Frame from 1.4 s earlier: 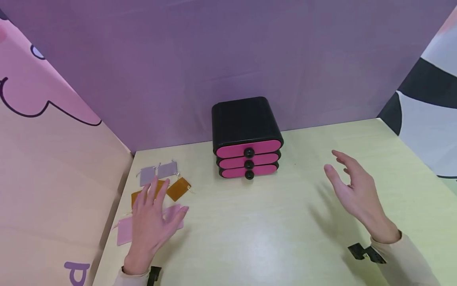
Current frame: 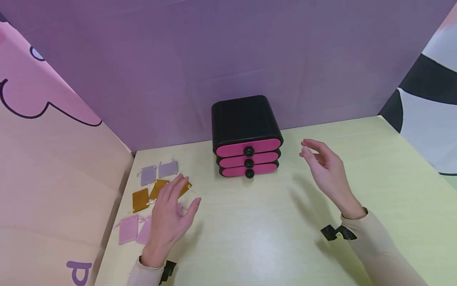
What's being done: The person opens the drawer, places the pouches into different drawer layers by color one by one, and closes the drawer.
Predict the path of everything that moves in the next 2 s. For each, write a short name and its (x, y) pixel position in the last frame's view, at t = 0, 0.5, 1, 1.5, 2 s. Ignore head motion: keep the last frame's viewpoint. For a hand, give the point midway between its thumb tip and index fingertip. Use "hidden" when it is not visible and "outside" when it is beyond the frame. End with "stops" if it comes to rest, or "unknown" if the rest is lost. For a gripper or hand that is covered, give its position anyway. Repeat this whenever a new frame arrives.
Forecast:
left hand: (204, 187) (209, 187) (215, 183) (223, 182) (233, 180)
right hand: (309, 145) (305, 141) (295, 134) (287, 127) (280, 119)

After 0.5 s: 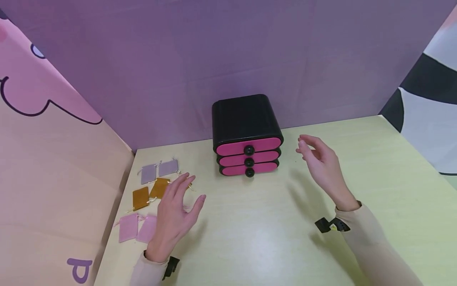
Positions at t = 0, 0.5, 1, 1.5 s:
left hand: (209, 185) (215, 181) (223, 180) (233, 179)
right hand: (305, 140) (295, 133) (287, 126) (280, 118)

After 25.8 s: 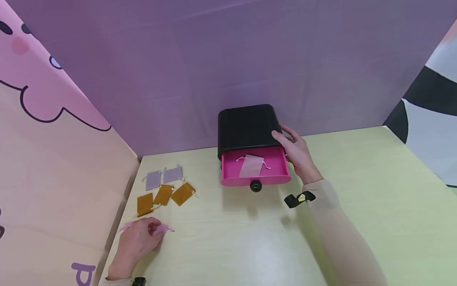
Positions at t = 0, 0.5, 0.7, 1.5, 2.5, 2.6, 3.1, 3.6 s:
pink drawstring pouch: (160, 232) (160, 233) (160, 232) (160, 236) (166, 229) (167, 228) (171, 222) (173, 220)
left hand: (175, 226) (176, 226) (176, 226) (175, 224) (181, 216) (183, 216) (187, 211) (188, 209)

